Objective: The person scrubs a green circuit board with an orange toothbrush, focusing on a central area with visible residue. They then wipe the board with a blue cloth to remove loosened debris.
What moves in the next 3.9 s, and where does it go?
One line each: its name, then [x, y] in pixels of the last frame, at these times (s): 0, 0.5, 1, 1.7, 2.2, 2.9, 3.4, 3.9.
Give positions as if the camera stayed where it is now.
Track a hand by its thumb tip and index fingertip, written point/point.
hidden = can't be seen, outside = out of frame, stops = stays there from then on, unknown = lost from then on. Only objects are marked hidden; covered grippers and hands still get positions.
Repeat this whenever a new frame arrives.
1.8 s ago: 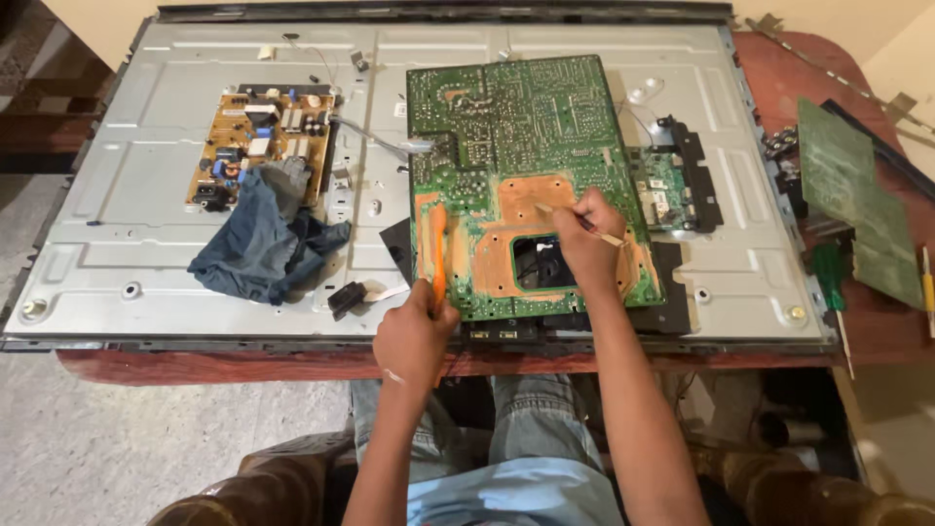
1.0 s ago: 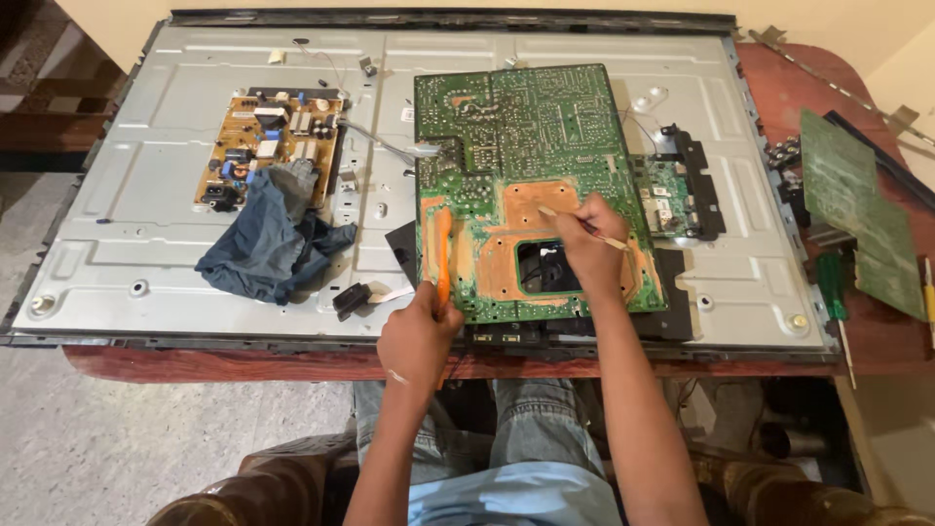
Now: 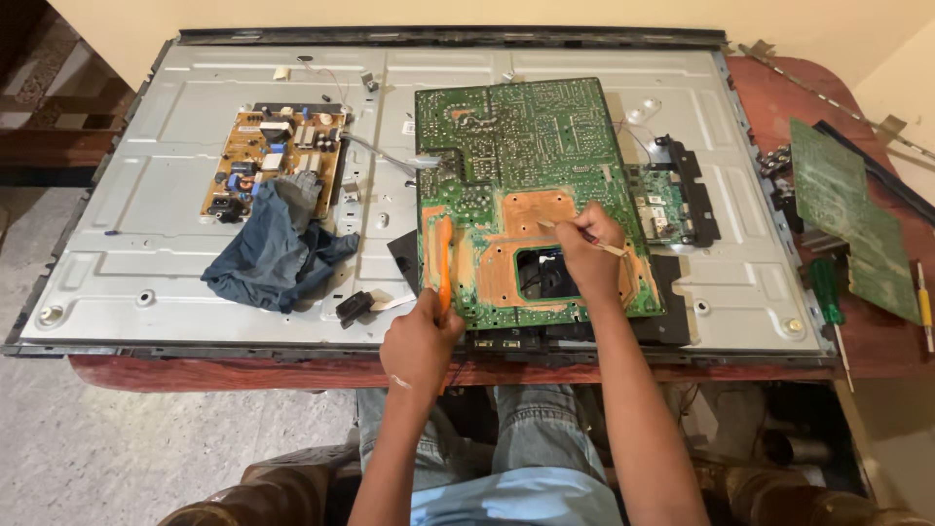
left hand: [451, 312]/[434, 315] [452, 311]/[436, 314] [455, 310]/[440, 315] [469, 308]/[436, 323] [426, 337]/[401, 359] [465, 300]/[445, 291] [467, 299]/[450, 299] [463, 293]/[452, 299]

